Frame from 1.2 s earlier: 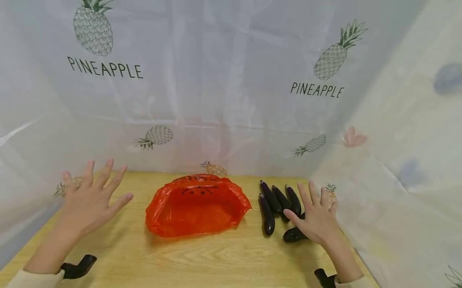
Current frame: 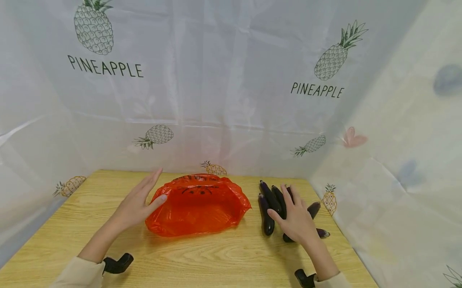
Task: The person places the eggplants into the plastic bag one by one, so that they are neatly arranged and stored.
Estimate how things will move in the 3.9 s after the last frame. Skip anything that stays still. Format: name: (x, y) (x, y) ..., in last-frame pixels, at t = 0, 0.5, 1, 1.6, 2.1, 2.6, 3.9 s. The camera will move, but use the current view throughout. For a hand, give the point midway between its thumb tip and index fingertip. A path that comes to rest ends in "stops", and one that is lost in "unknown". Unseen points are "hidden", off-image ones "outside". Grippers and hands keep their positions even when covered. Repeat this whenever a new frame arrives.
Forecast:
left hand: (163, 184) (163, 195) (164, 201) (171, 205) (169, 205) (169, 204) (172, 198)
right hand: (278, 199) (271, 204) (268, 207) (267, 210) (265, 211) (264, 217) (268, 221)

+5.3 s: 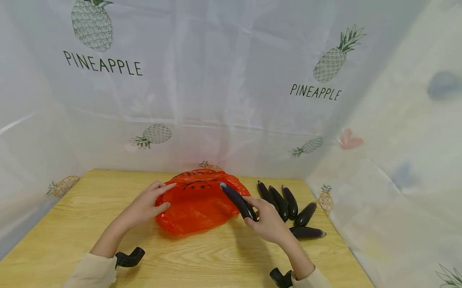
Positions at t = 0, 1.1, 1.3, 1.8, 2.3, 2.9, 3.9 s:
dark purple eggplant: (239, 202) (228, 201) (227, 199) (226, 198) (227, 196) stops
right hand: (244, 211) (232, 207) (230, 204) (230, 203) (230, 202) (230, 200) (230, 198)

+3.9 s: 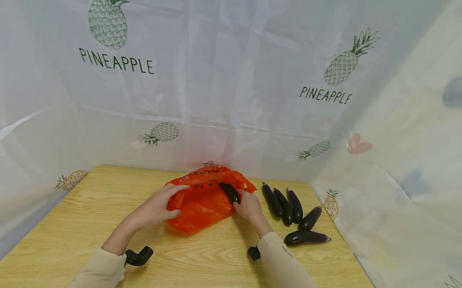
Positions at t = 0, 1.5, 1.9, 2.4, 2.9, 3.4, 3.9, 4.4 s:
dark purple eggplant: (273, 200) (273, 200) (273, 200) (270, 195) (273, 199) (268, 199) (264, 200) (264, 199)
right hand: (235, 198) (237, 200) (253, 196) (272, 197) (274, 203) (272, 206) (271, 210) (270, 210)

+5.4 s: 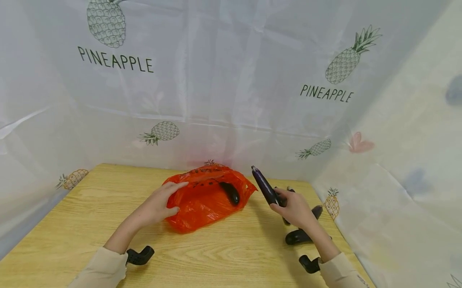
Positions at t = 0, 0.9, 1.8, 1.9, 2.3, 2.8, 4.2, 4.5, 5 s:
dark purple eggplant: (267, 190) (244, 197) (233, 198) (231, 197) (227, 196) (224, 194) stops
right hand: (274, 200) (252, 208) (239, 209) (238, 209) (232, 203) (231, 204) (228, 199) stops

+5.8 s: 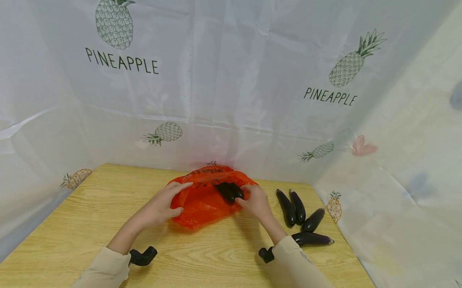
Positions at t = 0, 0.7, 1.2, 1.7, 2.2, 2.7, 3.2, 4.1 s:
right hand: (239, 196) (274, 199) (287, 207) (289, 210) (287, 212) stops

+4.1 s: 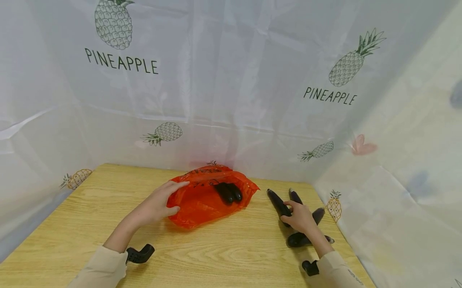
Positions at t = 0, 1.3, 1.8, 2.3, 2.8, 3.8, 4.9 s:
dark purple eggplant: (279, 205) (267, 192) (254, 193) (243, 197) (237, 200) (225, 202) (216, 200)
right hand: (285, 213) (273, 200) (259, 201) (248, 205) (241, 207) (230, 209) (223, 208)

